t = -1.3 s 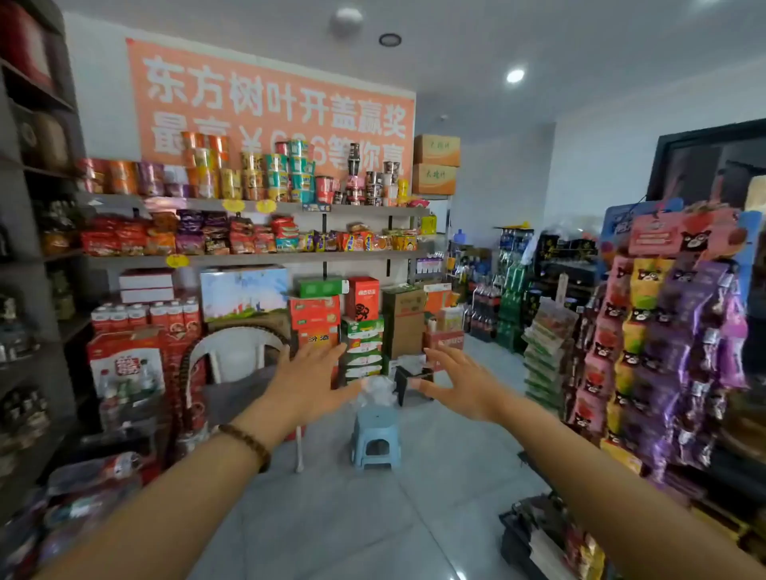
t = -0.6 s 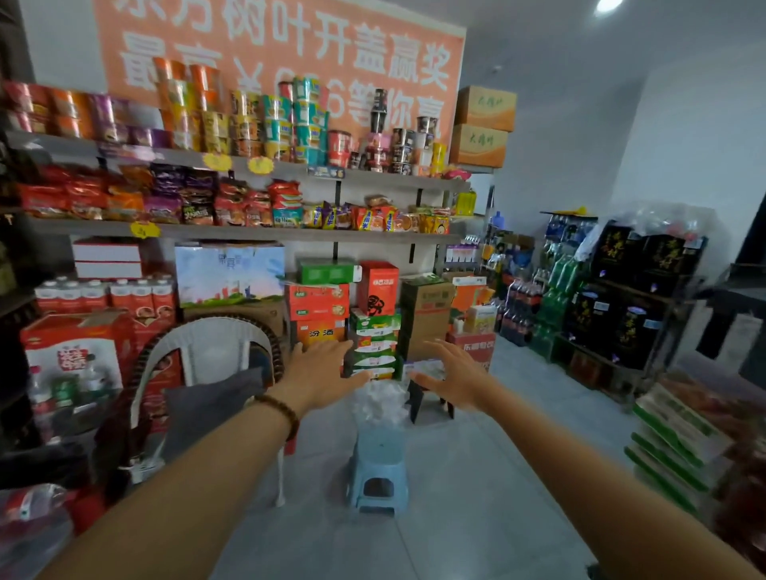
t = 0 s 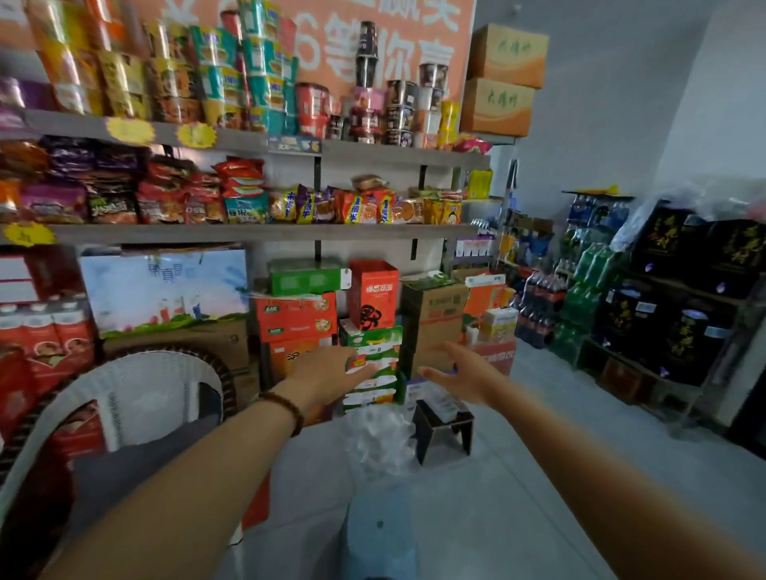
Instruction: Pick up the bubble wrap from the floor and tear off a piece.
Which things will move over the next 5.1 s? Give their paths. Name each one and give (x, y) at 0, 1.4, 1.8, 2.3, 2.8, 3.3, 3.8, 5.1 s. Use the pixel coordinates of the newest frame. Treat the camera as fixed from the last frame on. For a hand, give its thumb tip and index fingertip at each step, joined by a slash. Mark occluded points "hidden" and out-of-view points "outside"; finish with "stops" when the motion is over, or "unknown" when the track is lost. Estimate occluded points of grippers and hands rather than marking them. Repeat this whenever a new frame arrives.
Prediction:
clear plastic bag: hidden hidden hidden hidden (390, 422) (392, 383) (400, 368) (388, 368)
left hand: (378, 366)/(355, 369) (391, 284)/(382, 284) (384, 324)/(379, 321) (384, 391)/(378, 388) (385, 410)/(381, 411) (390, 371)/(389, 372) (386, 354)/(390, 363) (373, 352)/(379, 356)
right hand: (417, 370)/(428, 349) (408, 288)/(407, 286) (400, 327)/(402, 322) (391, 397)/(393, 392) (389, 415)/(392, 415) (391, 378)/(391, 378) (405, 358)/(408, 361) (404, 362)/(407, 370)

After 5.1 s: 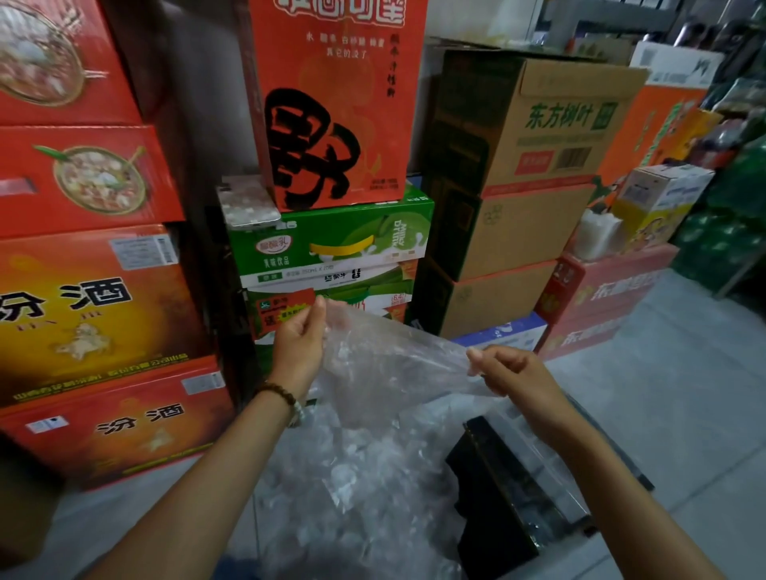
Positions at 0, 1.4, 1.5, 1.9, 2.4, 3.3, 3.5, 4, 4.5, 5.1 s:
clear plastic bag: (385, 368) (429, 410) (428, 410) (427, 386) (420, 401) (409, 401) (410, 401) (415, 394) (424, 398) (444, 402)
left hand: (323, 293)/(347, 310) (410, 352)/(410, 347) (406, 344)/(403, 349) (386, 314)/(385, 319) (401, 340)/(402, 348) (407, 342)/(405, 335) (411, 340)/(412, 346) (430, 341)/(420, 324) (407, 328)/(411, 325) (405, 340)/(410, 339)
right hand: (462, 350)/(471, 380) (445, 334)/(423, 342) (448, 331)/(426, 338) (463, 325)/(443, 339) (448, 339)/(433, 342) (424, 349)/(435, 333) (430, 345)/(426, 357) (435, 340)/(422, 343) (441, 335)/(447, 323) (472, 327)/(452, 348)

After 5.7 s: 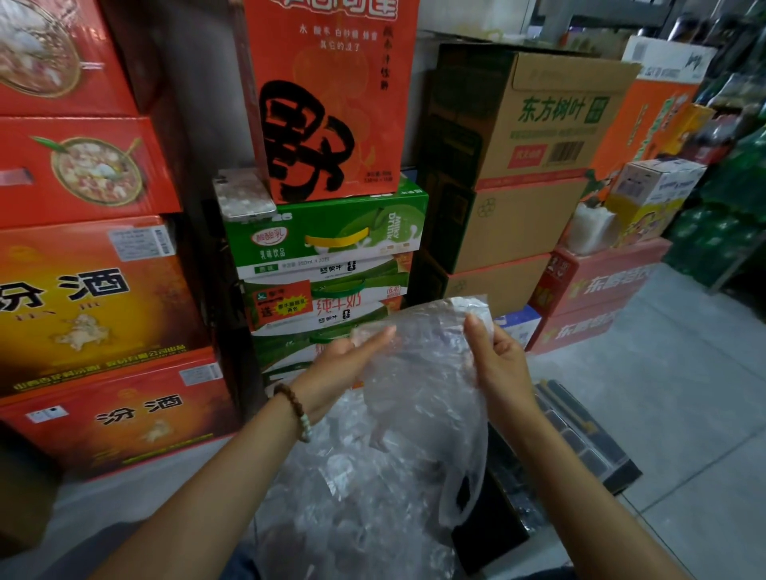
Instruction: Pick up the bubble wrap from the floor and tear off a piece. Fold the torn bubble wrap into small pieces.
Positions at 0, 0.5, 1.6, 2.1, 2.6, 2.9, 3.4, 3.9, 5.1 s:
clear plastic bag: (427, 389) (403, 411) (424, 363) (418, 362) (409, 376) (387, 365) (398, 357) (386, 345) (404, 386)
left hand: (396, 321)/(403, 336) (404, 343)/(408, 340) (350, 313)/(354, 320) (316, 315)/(322, 319) (397, 351)/(400, 336) (366, 317)/(367, 317) (360, 316)/(365, 322) (345, 308)/(349, 313) (366, 317)/(378, 322)
right hand: (469, 316)/(447, 331) (429, 340)/(425, 354) (489, 308)/(477, 313) (496, 312)/(488, 312) (442, 327)/(435, 341) (433, 348)/(427, 355) (456, 317)/(441, 332) (408, 347)/(401, 362) (455, 317)/(431, 325)

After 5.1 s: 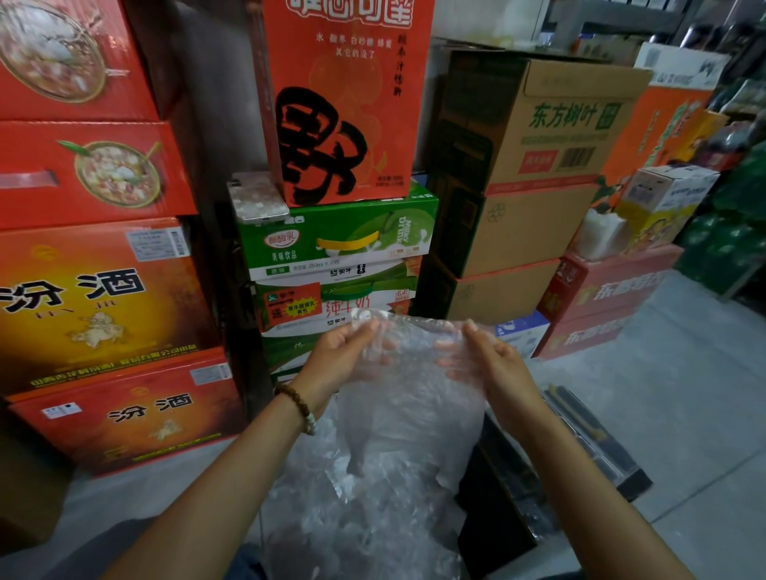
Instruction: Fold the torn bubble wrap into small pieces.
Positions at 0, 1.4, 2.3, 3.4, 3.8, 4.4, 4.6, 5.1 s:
clear plastic bag: (413, 389) (412, 391) (410, 382) (408, 394) (412, 374) (417, 363) (416, 393) (397, 344)
left hand: (376, 320)/(389, 325) (407, 339)/(418, 331) (390, 326)/(396, 325) (399, 356)/(403, 364) (385, 348)/(387, 348) (358, 324)/(359, 321) (407, 374)/(410, 356) (392, 344)/(392, 340)
right hand: (465, 321)/(441, 329) (423, 322)/(403, 325) (432, 324)/(417, 336) (444, 318)/(436, 330) (468, 312)/(463, 328) (479, 304)/(474, 322) (443, 326)/(441, 342) (406, 357)/(397, 359)

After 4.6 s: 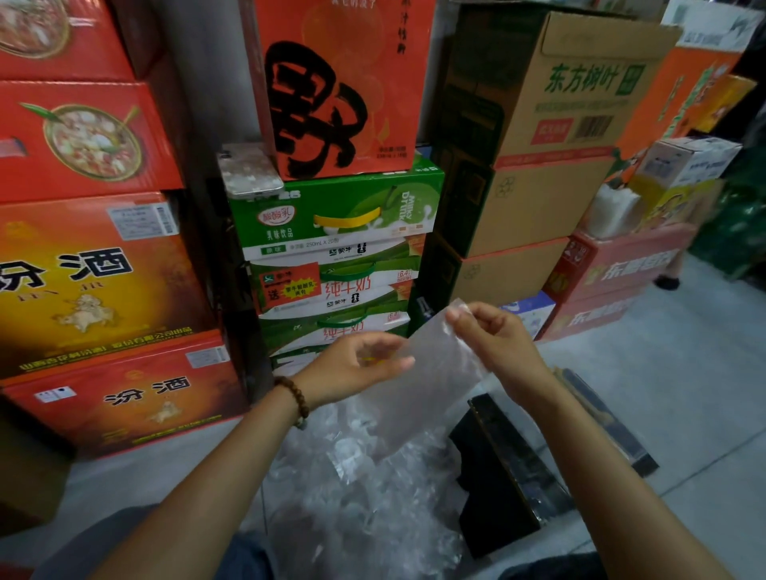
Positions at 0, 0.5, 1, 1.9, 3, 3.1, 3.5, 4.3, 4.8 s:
clear plastic bag: (421, 380) (401, 328) (399, 338) (399, 352) (419, 344) (419, 347) (409, 340) (419, 337) (402, 308)
left hand: (411, 360)/(414, 341) (396, 328)/(395, 324) (375, 312)/(369, 296) (376, 318)/(380, 312) (404, 330)/(407, 332) (404, 329)/(406, 331) (386, 298)/(392, 312) (407, 309)/(410, 333) (393, 317)/(392, 313)
right hand: (451, 309)/(448, 326) (410, 342)/(401, 343) (428, 324)/(430, 308) (426, 325)/(425, 315) (437, 301)/(423, 323) (439, 304)/(427, 322) (431, 305)/(428, 322) (452, 297)/(436, 319) (406, 333)/(400, 330)

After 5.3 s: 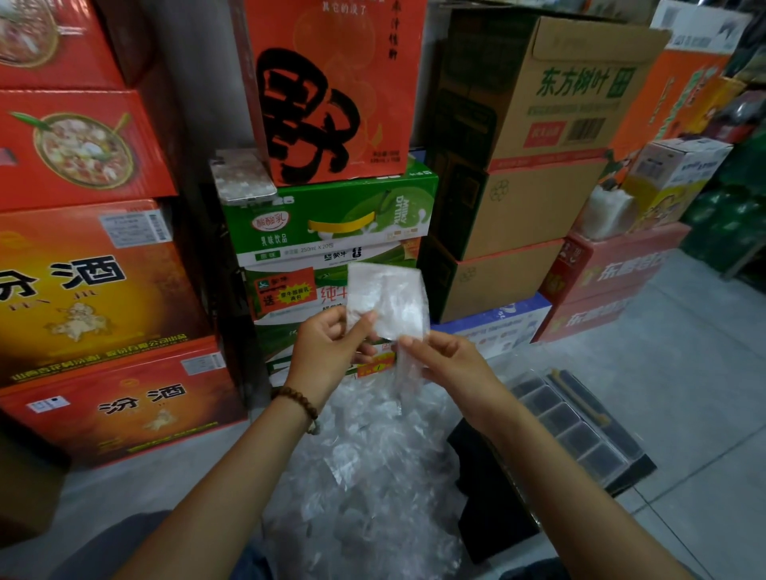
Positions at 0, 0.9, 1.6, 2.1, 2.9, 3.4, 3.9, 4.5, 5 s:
clear plastic bag: (389, 309) (418, 341) (394, 356) (395, 376) (377, 337) (380, 331) (413, 316) (404, 318) (393, 327)
left hand: (373, 313)/(372, 322) (390, 322)/(407, 313) (421, 350)/(409, 329) (418, 381)/(414, 350) (393, 342)/(384, 325) (379, 327)/(381, 319) (389, 327)/(386, 309) (386, 317)/(381, 308) (394, 318)/(387, 307)
right hand: (400, 337)/(391, 341) (415, 323)/(402, 322) (409, 342)/(403, 339) (403, 343)/(414, 355) (413, 325)/(377, 321) (391, 380)/(379, 327) (423, 327)/(408, 318) (421, 319)/(410, 327) (412, 323)/(398, 336)

